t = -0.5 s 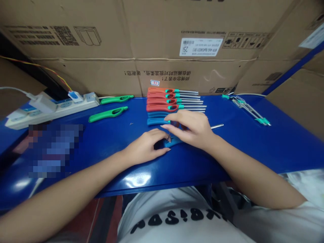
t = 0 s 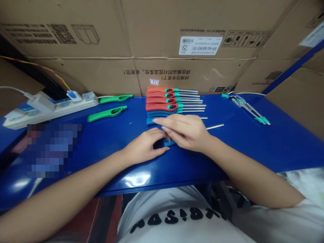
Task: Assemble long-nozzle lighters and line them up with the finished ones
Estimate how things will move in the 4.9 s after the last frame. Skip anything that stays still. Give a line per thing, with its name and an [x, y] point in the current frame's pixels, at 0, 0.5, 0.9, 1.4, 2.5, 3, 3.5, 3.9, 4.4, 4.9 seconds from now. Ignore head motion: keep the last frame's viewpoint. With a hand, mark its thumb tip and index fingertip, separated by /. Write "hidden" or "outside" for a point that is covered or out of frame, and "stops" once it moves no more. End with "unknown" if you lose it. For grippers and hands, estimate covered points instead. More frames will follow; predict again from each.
blue long-nozzle lighter: [173, 142] [173, 143] [169, 143] [182, 136] [171, 117] stops
small red screwdriver: [169, 135] [170, 132] [175, 124] [180, 114] hidden hidden hidden hidden hidden hidden
left hand: [169, 148]/[171, 143] [169, 148]/[170, 142] [169, 146]/[169, 141] [166, 146]/[169, 140] [154, 120]/[154, 113] [157, 122]/[151, 114] [154, 121]/[147, 113] [155, 124]/[148, 115] [129, 119]/[122, 104] [105, 117]/[101, 114]
right hand: [168, 129]/[155, 123] [168, 126]/[153, 120] [166, 131]/[153, 129] [188, 103]/[180, 92] [201, 116]/[203, 115] [200, 116]/[202, 117] [201, 118]/[203, 118] [202, 118]/[204, 119] [203, 113]/[206, 114] [196, 114]/[201, 119]

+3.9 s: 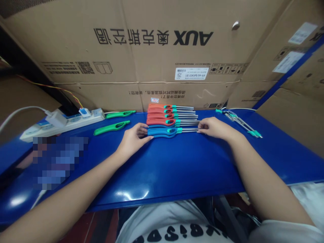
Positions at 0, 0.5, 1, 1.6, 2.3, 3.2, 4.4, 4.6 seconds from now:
green lighter shell half: [111, 127] [111, 127] [111, 123] [164, 142] [168, 147] [179, 155] [176, 160] [175, 160]
green lighter shell half: [111, 130] [111, 130] [111, 125] [164, 144] [168, 150] [169, 145] [162, 142] [162, 142]
metal nozzle tube with wires: hidden hidden hidden hidden hidden hidden [248, 129] [225, 120]
left hand: [155, 137]/[148, 129] [132, 133]/[126, 119] [110, 130]/[107, 128] [162, 148]/[164, 143] [163, 153]/[168, 142] [162, 152]/[165, 143] [166, 165]/[166, 159] [163, 164]/[163, 159]
right hand: [198, 131]/[200, 132] [198, 127]/[201, 128] [192, 128]/[197, 133] [176, 145]/[174, 139] [183, 153]/[183, 150] [185, 147]/[190, 148] [224, 117]/[227, 116] [220, 123]/[223, 120]

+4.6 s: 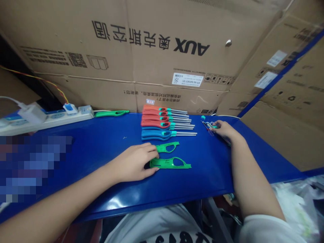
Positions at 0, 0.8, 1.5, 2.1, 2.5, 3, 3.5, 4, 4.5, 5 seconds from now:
green lighter shell half: [169, 163] [161, 159] [155, 157] stops
metal nozzle tube with wires: [215, 126] [231, 125] [179, 134] [174, 138] [176, 152] [177, 155] stops
left hand: [157, 167]/[157, 162] [148, 164]/[147, 160] [153, 145]/[150, 139] [151, 143]/[155, 136] [154, 151]/[156, 149] [154, 156]/[156, 156] stops
right hand: [210, 128]/[213, 125] [226, 121]/[229, 120] [180, 135]/[180, 134] [175, 141]/[175, 141] [180, 151]/[179, 156] [179, 157]/[181, 157] [179, 154]/[183, 158] [182, 154]/[183, 159] [181, 153]/[182, 159] [176, 157]/[179, 158]

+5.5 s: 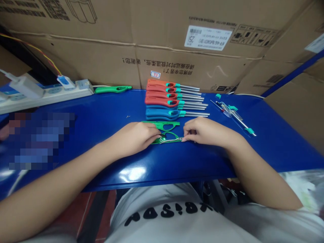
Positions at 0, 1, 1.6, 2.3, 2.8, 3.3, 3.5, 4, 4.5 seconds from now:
metal nozzle tube with wires: [182, 139] [179, 140] [174, 140] [177, 138] [178, 137] [178, 136] [174, 136] [175, 137] [182, 137]
left hand: [159, 136]/[160, 137] [159, 136]/[161, 137] [158, 137]/[159, 139] [159, 137]/[159, 139] [157, 144]/[158, 137] [161, 144]/[166, 134] [163, 144]/[167, 134] [165, 143]/[170, 135] [164, 144]/[165, 140]
right hand: [183, 140]/[188, 141] [177, 140]/[183, 139] [169, 143]/[168, 141] [171, 141]/[175, 138] [172, 141]/[176, 136] [174, 137]/[175, 136] [172, 137]/[177, 138] [171, 135]/[177, 138] [178, 141]/[181, 140]

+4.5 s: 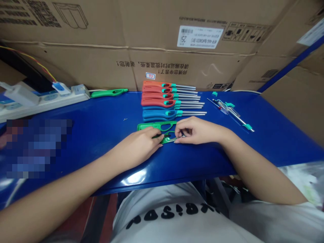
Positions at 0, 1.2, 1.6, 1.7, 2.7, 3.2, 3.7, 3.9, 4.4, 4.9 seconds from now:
left hand: [162, 145]/[163, 141] [163, 145]/[169, 143] stops
right hand: [176, 141]/[179, 140] [180, 137]/[179, 140] [181, 137]/[177, 141] [180, 137]/[177, 141] [184, 136]/[179, 139] [183, 137]/[179, 140] [183, 137]/[179, 139] stops

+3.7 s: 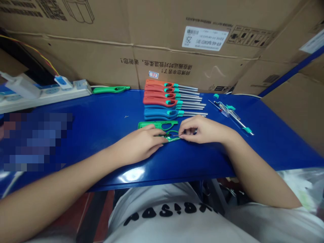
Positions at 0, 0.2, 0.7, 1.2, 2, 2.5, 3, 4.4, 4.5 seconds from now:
metal nozzle tube with wires: [179, 138] [179, 138] [179, 138] [180, 138] [182, 136] [193, 135] stops
small teal trigger piece: [231, 107] [231, 107] [231, 107] [231, 107] [231, 107] hidden hidden [190, 128] [189, 129]
right hand: [183, 137]/[180, 139] [182, 138]/[179, 140] [182, 138]/[179, 141] [181, 138]/[178, 141] [181, 141]/[177, 141] [203, 103]/[199, 101] unknown

